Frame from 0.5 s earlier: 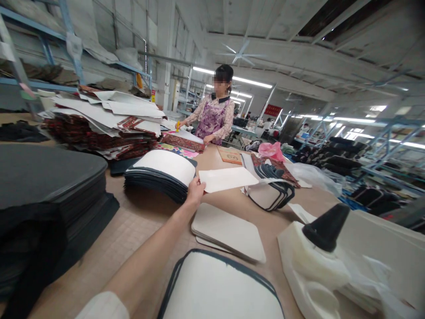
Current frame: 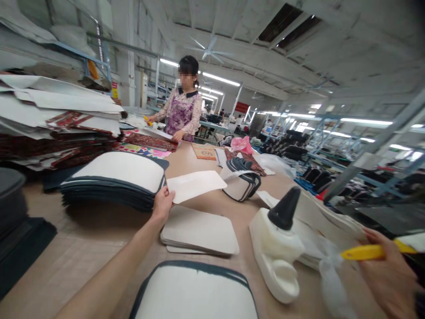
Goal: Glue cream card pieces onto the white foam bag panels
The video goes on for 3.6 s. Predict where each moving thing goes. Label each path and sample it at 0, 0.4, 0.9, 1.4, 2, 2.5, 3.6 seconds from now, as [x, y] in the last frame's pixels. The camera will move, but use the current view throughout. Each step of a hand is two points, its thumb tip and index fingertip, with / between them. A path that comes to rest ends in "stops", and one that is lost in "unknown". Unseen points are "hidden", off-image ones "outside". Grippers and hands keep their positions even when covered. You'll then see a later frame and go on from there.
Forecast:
yellow-handled glue brush: hidden outside outside outside [400, 284] [387, 294] [290, 206]
single cream card piece: [196, 184] [212, 210] stops
bundle of cream card pieces: [332, 226] [339, 227] [366, 255] [358, 226] [335, 196] [315, 184] [401, 67]
left hand: [176, 192]/[176, 188] [207, 191]/[205, 179] [333, 233]/[368, 216] [359, 221]/[367, 224] [361, 205]/[360, 210] [343, 191]/[342, 196] [361, 80]/[361, 63]

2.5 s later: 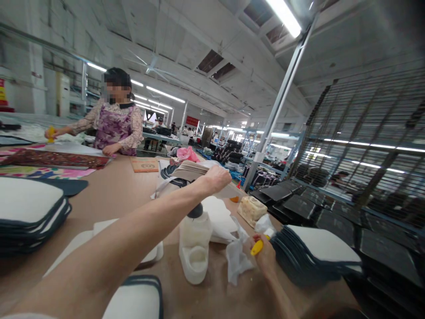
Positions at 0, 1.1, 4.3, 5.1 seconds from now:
yellow-handled glue brush: [259, 245] [202, 201] [184, 190] [200, 202]
single cream card piece: [106, 226] [106, 226] [106, 226] [96, 174]
bundle of cream card pieces: [209, 179] [186, 101] [89, 184] [114, 194]
left hand: [223, 180]/[224, 185] [190, 111]/[187, 101] [67, 219]/[74, 216] [79, 166]/[84, 167]
right hand: [250, 237]/[252, 238] [189, 204]/[194, 197] [158, 188]/[181, 174] [175, 198]/[203, 182]

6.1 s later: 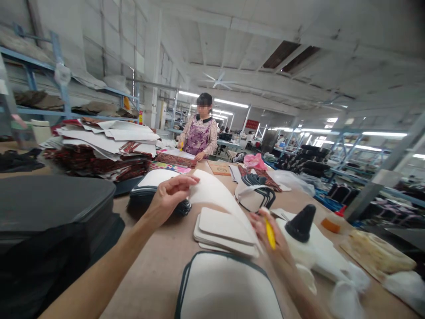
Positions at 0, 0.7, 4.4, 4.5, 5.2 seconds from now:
yellow-handled glue brush: [269, 230] [247, 258] hidden hidden [247, 254]
single cream card piece: [220, 195] [213, 198] hidden [188, 188] [178, 193]
left hand: [188, 195]/[194, 187] [203, 209]/[207, 205] unknown
right hand: [259, 221]/[259, 210] [233, 256]/[232, 261] unknown

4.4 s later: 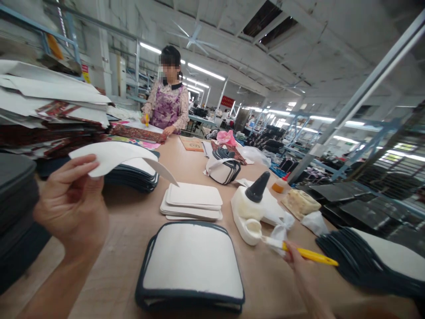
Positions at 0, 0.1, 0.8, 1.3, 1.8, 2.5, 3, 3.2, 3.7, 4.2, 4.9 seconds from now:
yellow-handled glue brush: hidden hidden [209, 222] [203, 243] [294, 265] [290, 264] [271, 246] [268, 249] [263, 261] [267, 269] [272, 267]
single cream card piece: hidden [125, 154] [122, 165] [124, 166] [154, 168] [244, 212] [206, 225] [203, 228] [200, 245] [203, 261] [208, 263]

